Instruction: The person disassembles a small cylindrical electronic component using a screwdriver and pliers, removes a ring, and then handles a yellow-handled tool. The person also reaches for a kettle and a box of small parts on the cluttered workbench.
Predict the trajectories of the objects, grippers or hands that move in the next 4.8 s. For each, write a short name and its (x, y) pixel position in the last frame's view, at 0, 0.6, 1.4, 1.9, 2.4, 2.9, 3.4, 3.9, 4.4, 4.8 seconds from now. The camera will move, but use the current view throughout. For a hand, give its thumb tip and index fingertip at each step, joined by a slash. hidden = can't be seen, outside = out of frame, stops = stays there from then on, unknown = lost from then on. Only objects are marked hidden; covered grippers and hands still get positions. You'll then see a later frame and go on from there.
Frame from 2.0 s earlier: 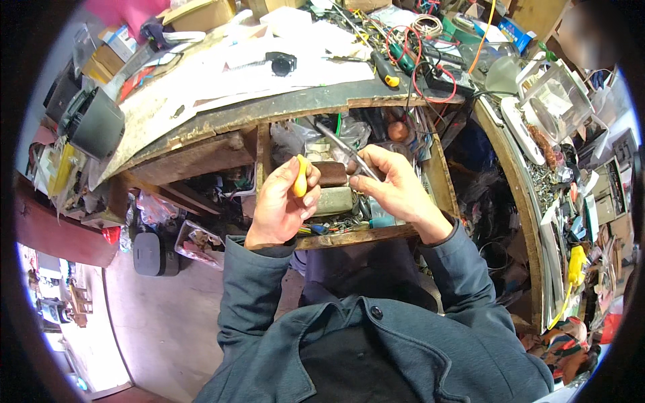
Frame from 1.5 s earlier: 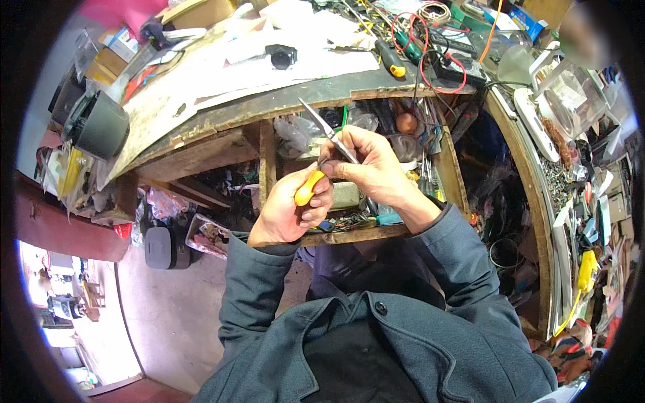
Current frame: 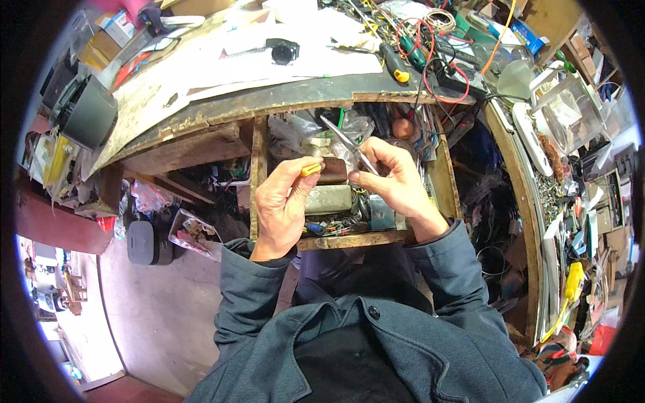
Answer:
metal long-nose pliers: (351, 146) (353, 166) (342, 176) (343, 174) (351, 163) (352, 164) (351, 172) (348, 177) stops
left hand: (315, 174)/(316, 160) (311, 172)/(316, 168) (321, 177)/(322, 174) (321, 175)/(325, 170) (323, 180)/(326, 164) (321, 178)/(323, 161) (320, 181)/(319, 167) (321, 182)/(319, 167) (322, 181)/(325, 171) (321, 180)/(326, 174)
right hand: (350, 180)/(369, 172) (367, 198)/(383, 182) (358, 190)/(362, 184) (350, 186)/(356, 185) (349, 176)/(366, 179) (353, 178)/(363, 179) (350, 184)/(367, 184) (350, 190)/(371, 188) (348, 199)/(360, 194) (348, 207)/(358, 205)

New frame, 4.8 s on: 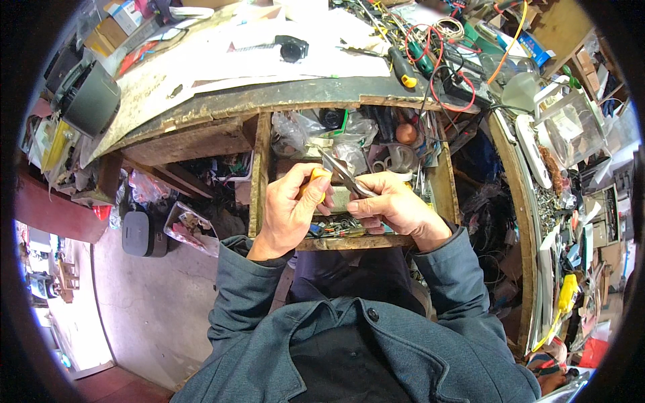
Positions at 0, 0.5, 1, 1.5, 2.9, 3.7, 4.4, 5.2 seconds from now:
yellow-handled blade tool: (319, 176) (322, 173) (320, 176) (316, 174) (321, 177) (320, 176) (315, 169) (300, 162)
metal long-nose pliers: (349, 179) (351, 176) (349, 178) (350, 178) (355, 179) (351, 181) (353, 177) (338, 171)
left hand: (324, 180)/(329, 174) (324, 179)/(328, 171) (325, 181)/(330, 177) (321, 178)/(327, 172) (323, 182)/(330, 171) (324, 182)/(331, 175) (319, 175)/(318, 154) (294, 164)/(289, 132)
right hand: (350, 209)/(360, 207) (348, 202)/(352, 199) (356, 190)/(366, 189) (351, 195)/(367, 188) (358, 191)/(370, 189) (356, 194)/(372, 190) (355, 199)/(363, 187) (344, 201)/(358, 191)

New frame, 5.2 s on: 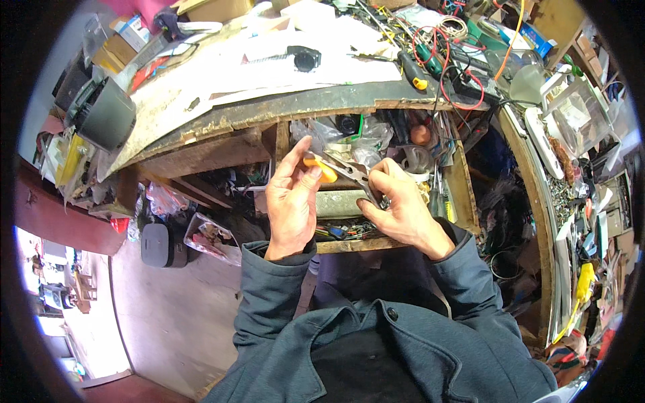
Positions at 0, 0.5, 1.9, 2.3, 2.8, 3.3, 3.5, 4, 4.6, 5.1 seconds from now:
yellow-handled blade tool: (321, 168) (331, 175) (339, 180) (339, 181) (345, 184) (348, 187) (345, 181) (338, 182) (338, 182) (325, 176)
metal long-nose pliers: (358, 175) (370, 186) (369, 191) (375, 191) (376, 194) (376, 196) (374, 194) (387, 186) (383, 190) (394, 161)
left hand: (315, 170)/(308, 140) (325, 181)/(312, 141) (331, 187)/(330, 161) (336, 188)/(337, 172) (342, 193)/(344, 176) (347, 196)/(347, 177) (352, 193)/(348, 170) (346, 184)/(346, 173) (344, 184)/(348, 182) (330, 170)/(336, 168)
right hand: (364, 204)/(378, 193) (388, 206)/(391, 198) (390, 211)/(396, 206) (395, 207)/(402, 200) (396, 207)/(405, 203) (400, 211)/(405, 205) (394, 210)/(403, 205) (401, 208)/(407, 198) (397, 209)/(407, 200) (396, 184)/(403, 179)

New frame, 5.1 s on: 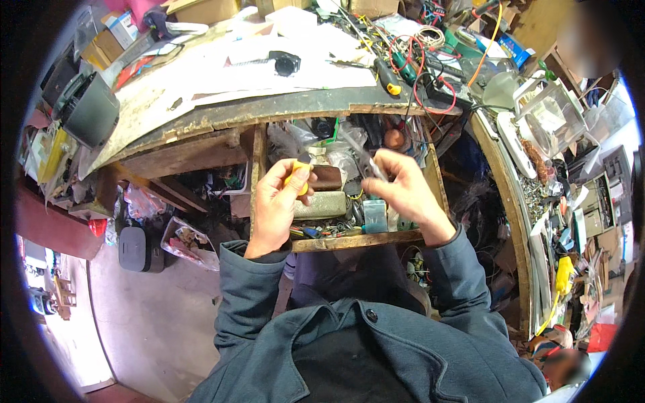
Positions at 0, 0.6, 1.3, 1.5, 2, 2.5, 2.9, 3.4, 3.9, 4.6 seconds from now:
yellow-handled blade tool: (300, 175) (292, 176) (318, 172) (325, 187) (325, 187) (327, 188) (327, 187) (328, 177) (318, 178) (321, 175)
metal long-nose pliers: (367, 161) (354, 83) stops
left hand: (305, 170)/(311, 168) (281, 163)/(297, 156) (300, 169)/(305, 180) (304, 173)/(306, 189) (304, 173)/(305, 190) (305, 174)/(305, 192) (306, 175)/(305, 192) (312, 173)/(311, 173) (317, 189)/(310, 176) (309, 188)/(305, 177)
right hand: (368, 183)/(376, 179) (322, 132)/(325, 128) (321, 171)/(323, 177) (317, 176)/(319, 188) (319, 176)/(320, 189) (320, 175)/(321, 190) (321, 174)/(322, 189) (325, 163)/(325, 177) (321, 170)/(318, 171) (317, 184)/(314, 177)

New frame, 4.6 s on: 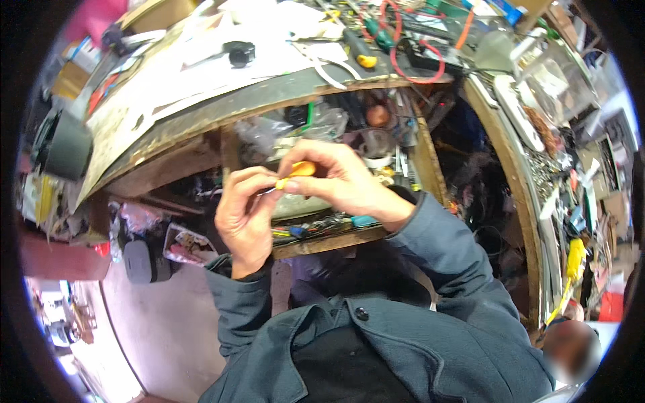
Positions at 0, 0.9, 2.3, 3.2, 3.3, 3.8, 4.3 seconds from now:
yellow-handled blade tool: (292, 175) (274, 182) (294, 163) (289, 167) (293, 166) (298, 170) (308, 184)
left hand: (283, 190)/(275, 180) (265, 186)/(258, 173) (282, 152)/(279, 146) (278, 158)/(275, 156) (284, 154)/(279, 153) (292, 158)/(286, 158) (303, 171)/(298, 169)
right hand: (288, 188)/(284, 179) (280, 195)/(279, 174) (367, 172)/(373, 154) (341, 193)/(341, 181) (343, 191)/(344, 180) (355, 183)/(361, 175) (447, 137)/(455, 137)

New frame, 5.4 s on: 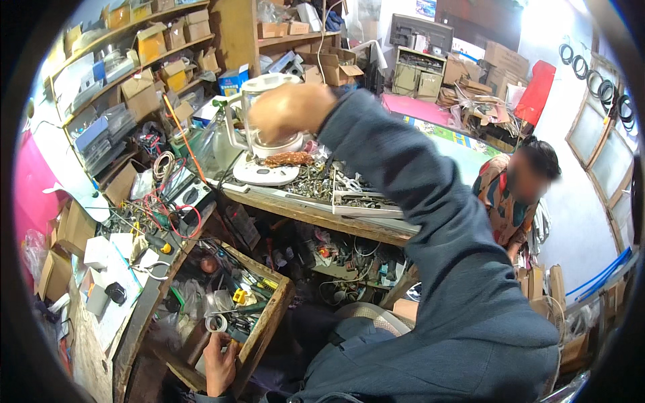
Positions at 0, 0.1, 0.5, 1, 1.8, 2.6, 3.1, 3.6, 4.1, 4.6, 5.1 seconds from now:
yellow-handled blade tool: (231, 347) (232, 347) (231, 343) (230, 345) (233, 345) (262, 296) hidden hidden hidden hidden hidden
flat white and teal box: hidden hidden (382, 129) (382, 99) (377, 130) hidden hidden hidden hidden hidden hidden
white plastic parts box: hidden hidden hidden hidden hidden (282, 103) (283, 108) (267, 83) (267, 72) (264, 82) (264, 77)
left hand: (234, 345)/(227, 340) (234, 346)/(227, 341) (233, 343)/(227, 340) (231, 344)/(223, 338) (235, 345)/(229, 342) (268, 300)/(261, 293) stops
right hand: (273, 130)/(274, 126) (324, 109)/(326, 112) (393, 146)/(393, 137) (397, 106)/(397, 101) (394, 137)/(391, 134) (309, 88)/(300, 80) (292, 89)/(286, 87) (282, 85)/(282, 84) (281, 74)/(281, 67) (280, 81)/(281, 78) (282, 76)/(280, 70)

